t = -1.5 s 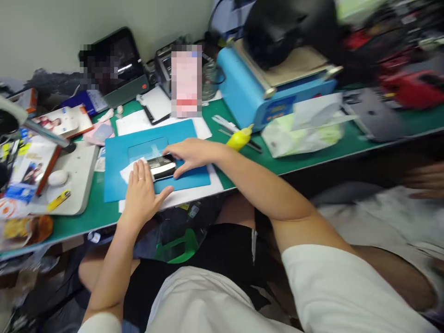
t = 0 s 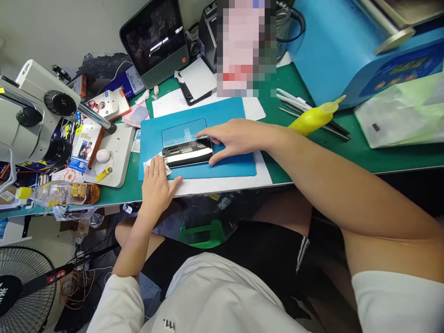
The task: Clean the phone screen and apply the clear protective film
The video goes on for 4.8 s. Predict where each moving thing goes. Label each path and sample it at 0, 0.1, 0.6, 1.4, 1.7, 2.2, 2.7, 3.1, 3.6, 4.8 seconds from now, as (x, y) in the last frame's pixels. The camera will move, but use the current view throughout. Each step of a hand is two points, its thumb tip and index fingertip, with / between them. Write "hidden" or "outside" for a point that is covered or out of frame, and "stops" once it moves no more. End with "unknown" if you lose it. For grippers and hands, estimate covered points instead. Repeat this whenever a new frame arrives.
white cleaning wipe: (155, 166) (156, 165) (175, 155) (166, 156) (159, 158) (181, 151) (186, 151) (165, 157) (198, 150) (200, 151)
left hand: (183, 175)/(163, 156) (179, 174)/(162, 156) (192, 168)/(185, 152) (185, 165)/(174, 151) (183, 167)/(170, 151) (212, 161)/(198, 144) (217, 164)/(205, 144) (191, 169)/(178, 150) (220, 174)/(210, 146) (220, 170)/(207, 146)
right hand: (205, 165)/(194, 140) (205, 164)/(193, 139) (205, 163)/(193, 137) (205, 165)/(193, 139) (204, 165)/(192, 138) (205, 162)/(193, 134) (202, 159)/(193, 132) (202, 162)/(192, 131) (199, 140)/(188, 124) (203, 137)/(195, 132)

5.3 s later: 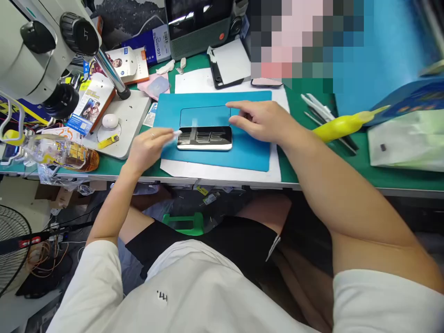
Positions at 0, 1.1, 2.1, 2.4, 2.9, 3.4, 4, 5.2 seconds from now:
white cleaning wipe: (173, 135) (167, 140) (165, 142) (163, 144) (164, 144) hidden hidden hidden
clear black-edged screen protector: (205, 117) (208, 110) (210, 116) (213, 121) (212, 124) (211, 131) stops
left hand: (166, 137)/(177, 137) (183, 101)/(191, 99) (198, 114)/(189, 116) (206, 124)/(195, 125) (204, 142)/(197, 125) (197, 146)/(198, 130) stops
right hand: (229, 118)/(222, 106) (226, 93)/(220, 98) (227, 111)/(224, 113) (228, 120)/(224, 120) (226, 143)/(227, 109) (222, 149)/(219, 123) stops

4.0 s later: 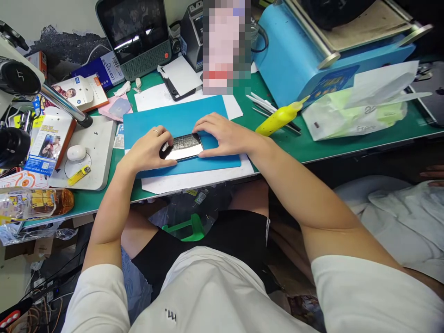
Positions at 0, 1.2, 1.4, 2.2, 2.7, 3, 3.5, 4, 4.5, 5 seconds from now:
white cleaning wipe: hidden hidden hidden hidden hidden hidden hidden (139, 158) (157, 143) (181, 142)
left hand: (174, 163)/(171, 149) (172, 164)/(170, 149) (170, 164)/(168, 149) (159, 168)/(160, 149) (158, 166)/(159, 150) (159, 165)/(159, 153) (160, 165)/(158, 152) (140, 164)/(142, 166) (156, 153)/(159, 153) (184, 153)/(189, 148)
right hand: (197, 158)/(188, 137) (197, 158)/(190, 137) (198, 158)/(190, 137) (198, 159)/(189, 137) (198, 159)/(189, 138) (198, 159)/(189, 137) (199, 155)/(188, 135) (199, 135)/(189, 131) stops

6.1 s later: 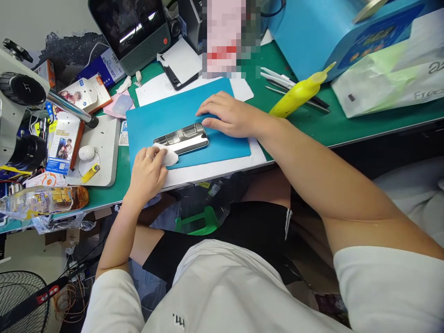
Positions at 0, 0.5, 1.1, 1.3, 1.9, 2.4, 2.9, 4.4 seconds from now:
white cleaning wipe: (166, 154) (167, 158) (198, 145) (188, 149) (173, 158) (168, 158) (164, 151) (171, 144)
left hand: (160, 163)/(167, 152) (163, 169)/(168, 155) (193, 158)/(199, 144) (185, 161)/(192, 146) (168, 172)/(175, 155) (165, 169)/(165, 154) (162, 165)/(160, 150) (170, 155)/(175, 144)

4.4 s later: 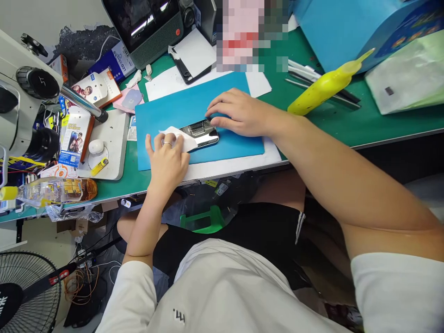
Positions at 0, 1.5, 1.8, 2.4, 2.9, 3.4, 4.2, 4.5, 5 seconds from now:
white cleaning wipe: (179, 139) (208, 135) (194, 138) (177, 139) (163, 150) (205, 120) (173, 148) (190, 140) (198, 126)
left hand: (177, 150)/(182, 139) (198, 158)/(214, 136) (186, 163)/(201, 141) (170, 164)/(180, 140) (162, 176)/(169, 151) (218, 151)/(211, 120) (180, 176)/(178, 148) (216, 172)/(197, 141) (233, 154)/(206, 125)
right hand: (209, 122)/(198, 121) (211, 117)/(199, 120) (212, 116)/(200, 121) (211, 114)/(200, 120) (209, 148)/(197, 122) (208, 145)/(198, 119) (208, 147)/(195, 117) (208, 146)/(196, 122) (209, 147)/(201, 111)

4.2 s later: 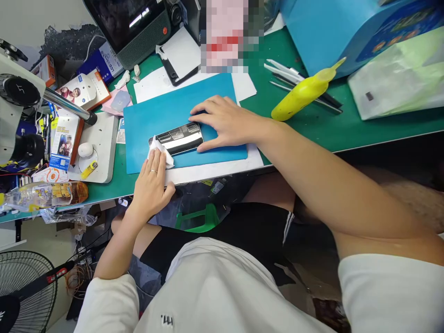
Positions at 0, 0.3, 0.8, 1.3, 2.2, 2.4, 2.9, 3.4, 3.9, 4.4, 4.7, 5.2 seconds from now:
white cleaning wipe: (161, 153) (177, 145) (185, 131) (158, 150) (182, 131) (177, 142) (197, 128) (163, 148) (193, 139) (158, 154) (167, 150) (202, 141)
left hand: (168, 180)/(166, 152) (202, 177)/(184, 146) (218, 160)/(194, 129) (182, 174)/(165, 148) (196, 159)/(184, 133) (191, 168)/(179, 141) (218, 154)/(198, 125) (180, 177)/(164, 149) (219, 174)/(194, 138) (178, 179)/(160, 154) (184, 177)/(170, 152) (217, 166)/(205, 140)
right hand: (194, 152)/(182, 122) (194, 152)/(183, 126) (196, 152)/(188, 115) (196, 156)/(185, 115) (195, 154)/(184, 112) (190, 151)/(180, 111) (192, 151)/(182, 111) (189, 150)/(179, 115) (205, 126)/(183, 119) (203, 131)/(182, 123) (202, 127)/(184, 120) (205, 127)/(184, 121)

